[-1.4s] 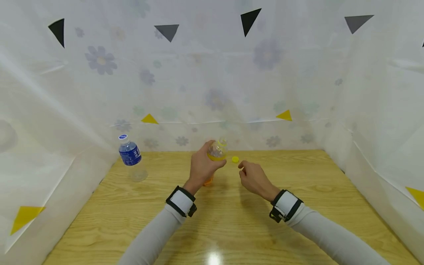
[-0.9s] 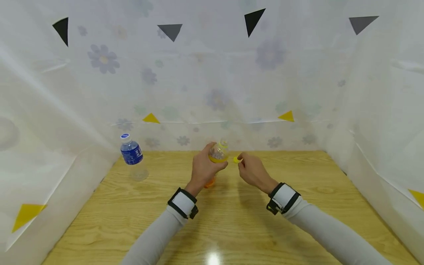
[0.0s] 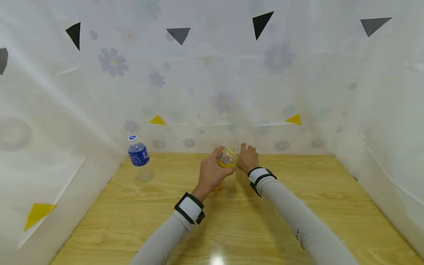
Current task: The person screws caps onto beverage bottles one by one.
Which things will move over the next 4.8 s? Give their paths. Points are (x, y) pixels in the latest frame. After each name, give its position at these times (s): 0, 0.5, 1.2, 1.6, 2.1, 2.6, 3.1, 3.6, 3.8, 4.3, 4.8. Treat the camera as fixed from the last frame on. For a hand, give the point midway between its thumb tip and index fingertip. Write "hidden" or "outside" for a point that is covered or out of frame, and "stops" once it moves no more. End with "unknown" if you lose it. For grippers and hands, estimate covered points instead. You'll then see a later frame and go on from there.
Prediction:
yellow bottle cap: hidden hidden hidden (240, 149) (243, 144) (245, 160) (244, 168) (243, 152) (242, 142) (236, 148) (237, 147)
right hand: (242, 149) (241, 158) (242, 160) (243, 148) (242, 143) (243, 160) (244, 168) (244, 153) (243, 143) (237, 147) (236, 148)

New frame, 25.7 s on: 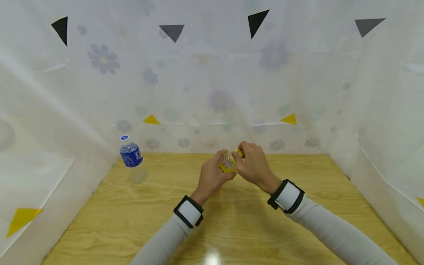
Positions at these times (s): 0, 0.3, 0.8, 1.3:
orange drink bottle with yellow label: (222, 172) (223, 172) (212, 165) (166, 155)
yellow bottle cap: (239, 152) (239, 152) (221, 145) (162, 132)
left hand: (234, 162) (235, 163) (221, 154) (168, 142)

